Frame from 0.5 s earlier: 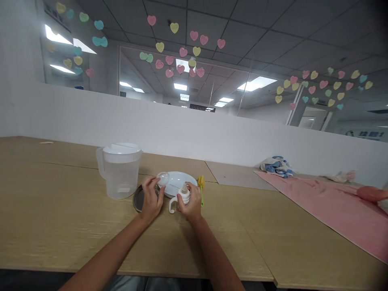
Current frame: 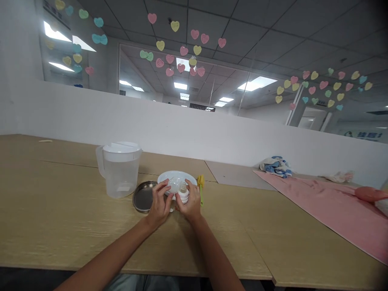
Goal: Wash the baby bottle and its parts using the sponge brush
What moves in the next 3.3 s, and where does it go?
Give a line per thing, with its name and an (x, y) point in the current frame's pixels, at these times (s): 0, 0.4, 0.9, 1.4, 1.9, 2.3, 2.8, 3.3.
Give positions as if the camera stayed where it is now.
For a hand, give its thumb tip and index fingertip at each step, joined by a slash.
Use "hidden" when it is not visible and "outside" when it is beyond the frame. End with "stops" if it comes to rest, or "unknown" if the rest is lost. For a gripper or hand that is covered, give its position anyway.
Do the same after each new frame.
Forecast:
clear dome bottle cap: (172, 186) (176, 187) (181, 187) (183, 186) stops
left hand: (169, 194)/(170, 188) (170, 194)/(171, 187) (175, 197)/(178, 184) (176, 198)/(179, 184) (177, 198)/(178, 182) (178, 198)/(179, 182) stops
right hand: (178, 194)/(185, 180) (178, 195)/(185, 179) (178, 194)/(183, 182) (179, 194)/(183, 184) (178, 195)/(182, 190) (180, 195)/(186, 179) stops

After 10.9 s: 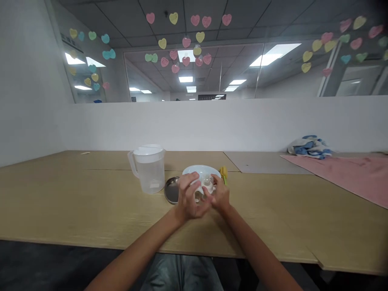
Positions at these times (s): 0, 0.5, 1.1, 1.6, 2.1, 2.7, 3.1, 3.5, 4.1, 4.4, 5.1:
clear dome bottle cap: (208, 182) (209, 182) (209, 182) (211, 181) (213, 179) (215, 177) (218, 175) (216, 173) (212, 177) hidden hidden
left hand: (204, 195)/(197, 181) (208, 198)/(199, 177) (208, 198)/(201, 178) (209, 200)/(203, 179) (209, 199)/(205, 181) (210, 199)/(207, 182) (208, 197)/(203, 180) stops
right hand: (205, 188)/(211, 175) (205, 187)/(210, 175) (206, 186)/(211, 176) (210, 185)/(215, 174) (211, 186)/(217, 174) (214, 183)/(222, 175) (219, 177)/(217, 169) (219, 180)/(215, 169) (210, 180)/(211, 174) (211, 181)/(208, 175) (202, 186)/(204, 181)

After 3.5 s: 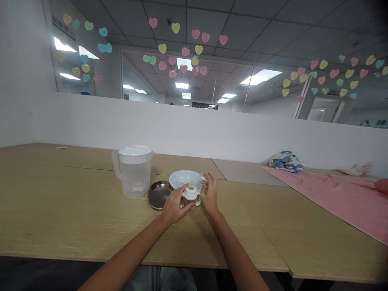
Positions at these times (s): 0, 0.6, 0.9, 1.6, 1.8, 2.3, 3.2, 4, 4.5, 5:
white collar ring with nipple: (191, 189) (190, 189) (191, 189) (190, 188) (190, 187) (189, 187) (195, 187) (203, 183) stops
right hand: (205, 186)/(203, 175) (197, 186)/(198, 180) (197, 187)/(195, 181) (188, 192)/(190, 187) (188, 191)/(188, 187) (208, 184)/(203, 178) (192, 192)/(195, 182) (198, 184)/(202, 181) (198, 185)/(204, 176) unknown

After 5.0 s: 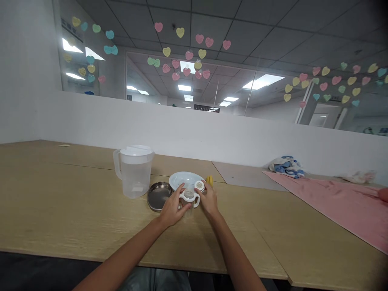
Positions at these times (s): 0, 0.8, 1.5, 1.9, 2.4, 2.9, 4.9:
white collar ring with nipple: (202, 183) (204, 182) (193, 186) (196, 184) (203, 180) (203, 182) hidden
left hand: (189, 204)/(184, 184) (189, 204)/(186, 185) (188, 204)/(186, 186) (187, 203)/(186, 186) (196, 185)/(205, 177) (203, 188)/(206, 181) (161, 172)/(160, 162)

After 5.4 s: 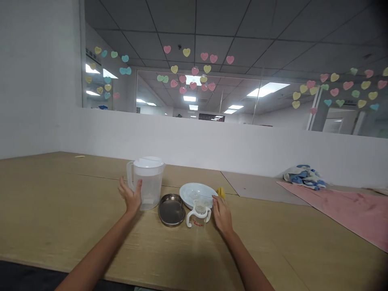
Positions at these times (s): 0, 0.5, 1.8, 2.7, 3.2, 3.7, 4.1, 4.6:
translucent pitcher with white lid: (148, 183) hidden (164, 184) hidden hidden (147, 185) stops
right hand: (215, 200)/(211, 197) (215, 200)/(212, 198) (193, 212)/(198, 201) (209, 200)/(208, 194) (216, 200)/(214, 196) stops

